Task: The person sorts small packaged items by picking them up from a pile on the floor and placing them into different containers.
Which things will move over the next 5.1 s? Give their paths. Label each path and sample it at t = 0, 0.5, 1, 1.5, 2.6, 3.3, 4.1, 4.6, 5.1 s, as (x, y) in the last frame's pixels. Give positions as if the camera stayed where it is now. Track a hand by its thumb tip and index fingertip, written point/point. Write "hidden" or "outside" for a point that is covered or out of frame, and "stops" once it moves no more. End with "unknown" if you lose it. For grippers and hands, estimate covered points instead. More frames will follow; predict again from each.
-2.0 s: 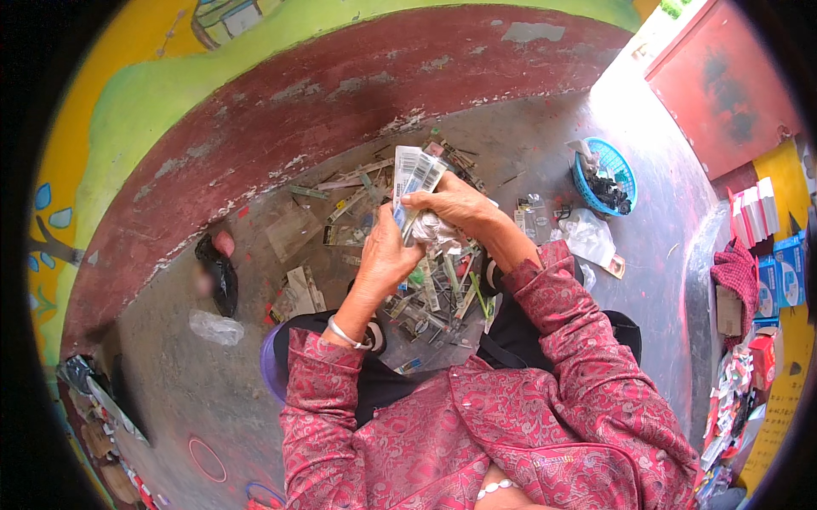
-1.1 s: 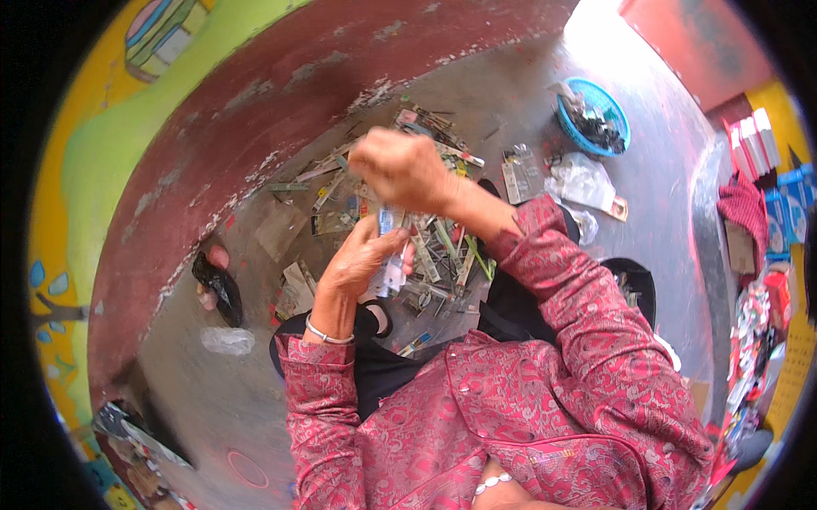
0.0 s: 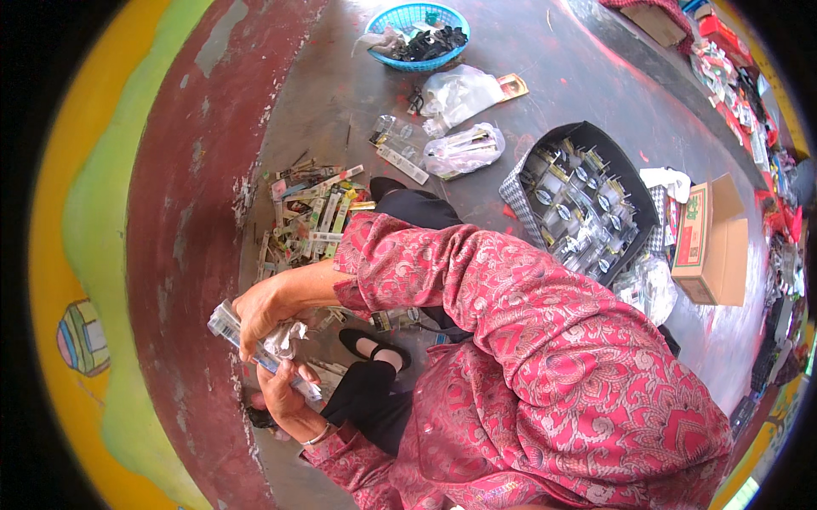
bundle of white and blue pen refill packets: (262, 351) (297, 102) (511, 128) (483, 139) (463, 153) hidden hidden hidden hidden
crumpled white cloth: (286, 338) (342, 129) (494, 157) (472, 157) (454, 186) (499, 195) (502, 173) hidden hidden
clear plastic bag of packets: (463, 150) (463, 150) (463, 150) (458, 140) (459, 151) (458, 157) (461, 159) (460, 150) (448, 156)
left hand: (282, 359)/(285, 344) (249, 311)/(262, 293) (395, 158)/(415, 127) (420, 170)/(425, 156) (421, 182)/(427, 152) (416, 185)/(423, 155) (419, 188)/(436, 170) (416, 169)/(425, 137) (412, 165)/(417, 139)
right hand: (251, 360)/(260, 351) (302, 90)/(279, 95) (496, 125)/(499, 132) (474, 136)/(473, 130) (461, 153)/(464, 155) (479, 170)/(486, 168) (498, 147)/(500, 139) (499, 141)/(506, 132) (484, 155)/(495, 155)

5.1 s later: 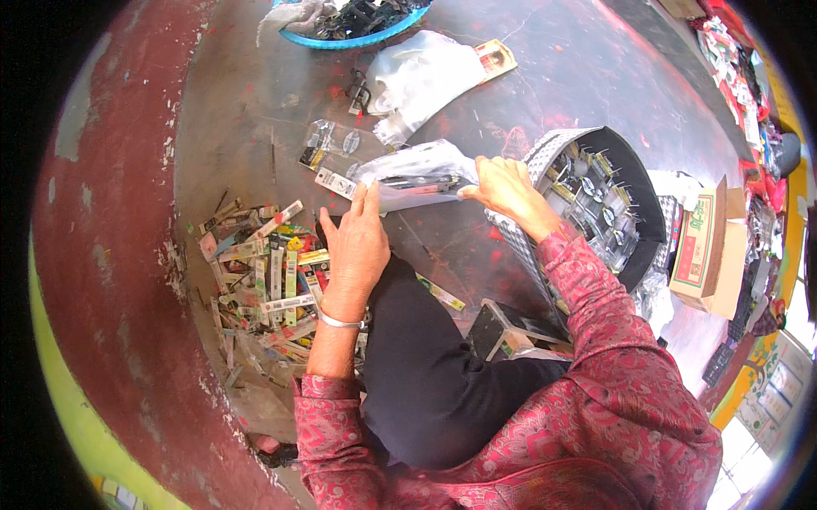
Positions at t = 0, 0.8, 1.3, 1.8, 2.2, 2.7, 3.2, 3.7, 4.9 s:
crumpled white cloth: hidden (516, 168) (251, 259) hidden hidden hidden (295, 247) hidden (287, 233)
clear plastic bag of packets: (414, 176) (427, 159) (401, 192) stops
bundle of green, white and black pen refill packets: hidden hidden hidden hidden hidden hidden (250, 265) (322, 290) (247, 278)
left hand: (369, 224)/(371, 182) (287, 430)/(263, 407) (258, 486)/(234, 461) (269, 502)/(253, 482) (268, 499)/(256, 477) (266, 496)/(257, 476) (271, 492)/(261, 475) (269, 486)/(263, 469) (272, 487)/(266, 468)
right hand: (469, 183)/(484, 180) (502, 132)/(503, 120) (184, 271)/(212, 242) (304, 308)/(300, 281) (308, 303)/(306, 299) (301, 273)/(292, 271) (266, 262)/(262, 255) (316, 278)/(315, 274) (265, 254)/(257, 236)

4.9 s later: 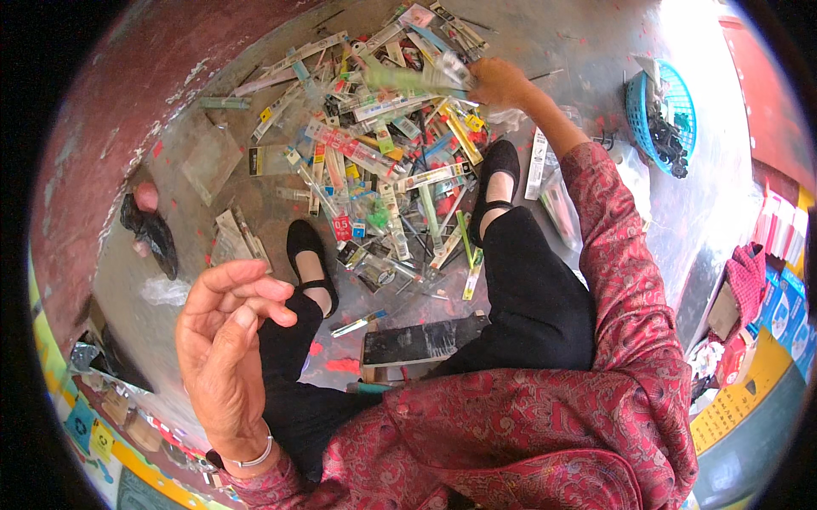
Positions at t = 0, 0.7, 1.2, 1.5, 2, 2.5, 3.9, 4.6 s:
crumpled white cloth: (503, 119) (437, 200) (399, 402) (459, 388) (521, 339) (653, 267) hidden (427, 426)
bundle of green, white and black pen refill packets: (419, 76) (320, 90) (248, 277) (249, 316) (367, 410) (300, 352) (233, 391) (328, 432)
left hand: (246, 311)/(254, 260) (260, 295)/(275, 207) (290, 269)/(352, 210) (217, 303)/(268, 262) (379, 448)/(415, 397) (268, 324)/(308, 309) (172, 334)/(192, 313) (383, 458)/(376, 418)
right hand: (469, 96)/(479, 81) (348, 171)/(361, 160) (294, 416)/(289, 353) (389, 384)/(364, 332) (427, 295)/(409, 248) (742, 167)/(719, 155) (349, 427)/(334, 439) (333, 437)/(333, 383)

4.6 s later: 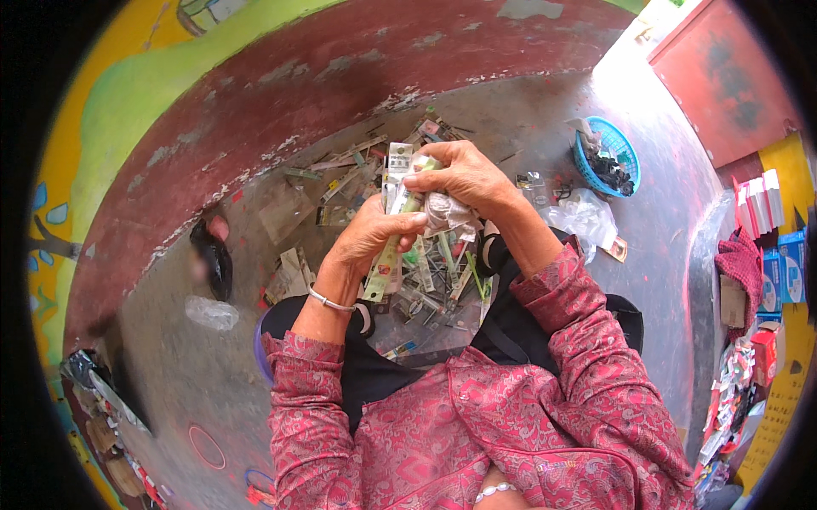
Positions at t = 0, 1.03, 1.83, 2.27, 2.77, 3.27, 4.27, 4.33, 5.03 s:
crumpled white cloth: (447, 212) (479, 168) (434, 211) hidden hidden hidden (472, 198) (468, 185) (456, 233)
bundle of green, white and black pen refill packets: (396, 219) (415, 196) (379, 197) (376, 182) (403, 218) (398, 208) (402, 230) (400, 230) (341, 194)
left hand: (425, 214)/(421, 214) (424, 232)/(430, 225) (379, 176)/(411, 171) (373, 175)/(400, 174) (419, 217)/(428, 216) (406, 204)/(422, 208) (408, 215)/(436, 208) (406, 211)/(431, 203) (327, 166)/(338, 156)
right hand: (408, 180)/(408, 177) (465, 120)/(463, 117) (423, 175)/(418, 171) (412, 235)/(402, 228) (404, 165)/(397, 157) (438, 152)/(431, 146) (416, 155)/(417, 162) (430, 132)/(430, 144) (419, 204)/(431, 206)

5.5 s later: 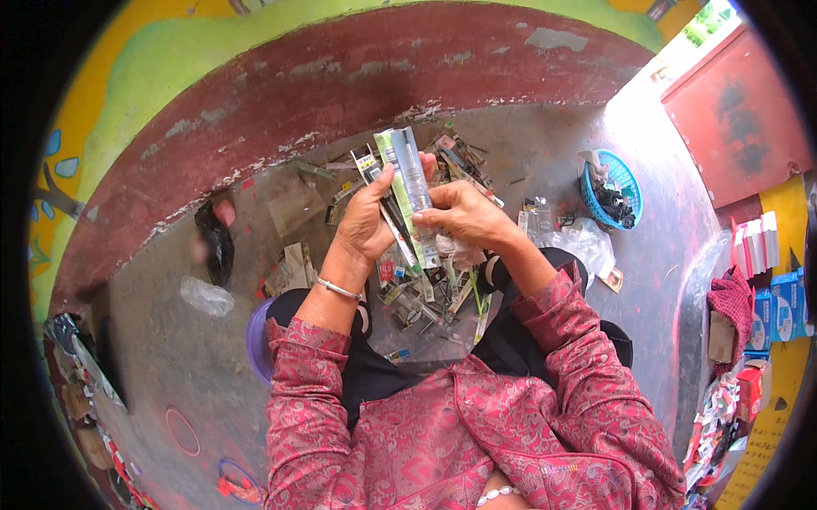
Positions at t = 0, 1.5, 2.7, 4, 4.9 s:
crumpled white cloth: (460, 250) (475, 266) (452, 283) (479, 256) (504, 219)
bundle of green, white and black pen refill packets: (406, 198) (388, 192) (392, 206) (406, 192) (432, 221)
left hand: (392, 164)/(421, 155) (385, 159)/(397, 156) (384, 157)/(406, 152) (429, 198)/(434, 172) (442, 237)/(459, 217)
right hand: (416, 219)/(413, 218) (441, 231)/(447, 233) (417, 254)/(420, 262) (442, 213)/(443, 223) (488, 172)/(462, 169)

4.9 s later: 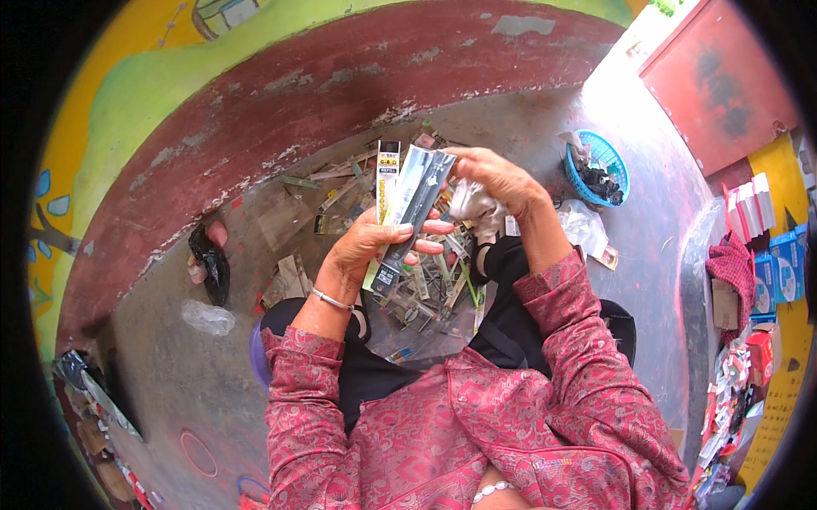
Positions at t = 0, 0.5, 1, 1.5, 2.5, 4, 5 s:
crumpled white cloth: (477, 207) (468, 201) (466, 179) hidden hidden hidden (490, 148)
bundle of green, white and black pen refill packets: (406, 217) (422, 208) (425, 185) (441, 179) (408, 221) stops
left hand: (415, 231)/(433, 210) (424, 229)/(443, 229) (421, 209)/(434, 211) (425, 222)/(431, 225) (410, 219)/(432, 227) (427, 230)/(436, 230) (421, 227)/(434, 228)
right hand: (454, 162)/(432, 163) (433, 166)/(429, 152) (446, 151)/(435, 132) (407, 186)/(402, 175) (428, 169)/(414, 152) (406, 186)/(406, 181) (504, 108)/(496, 112)

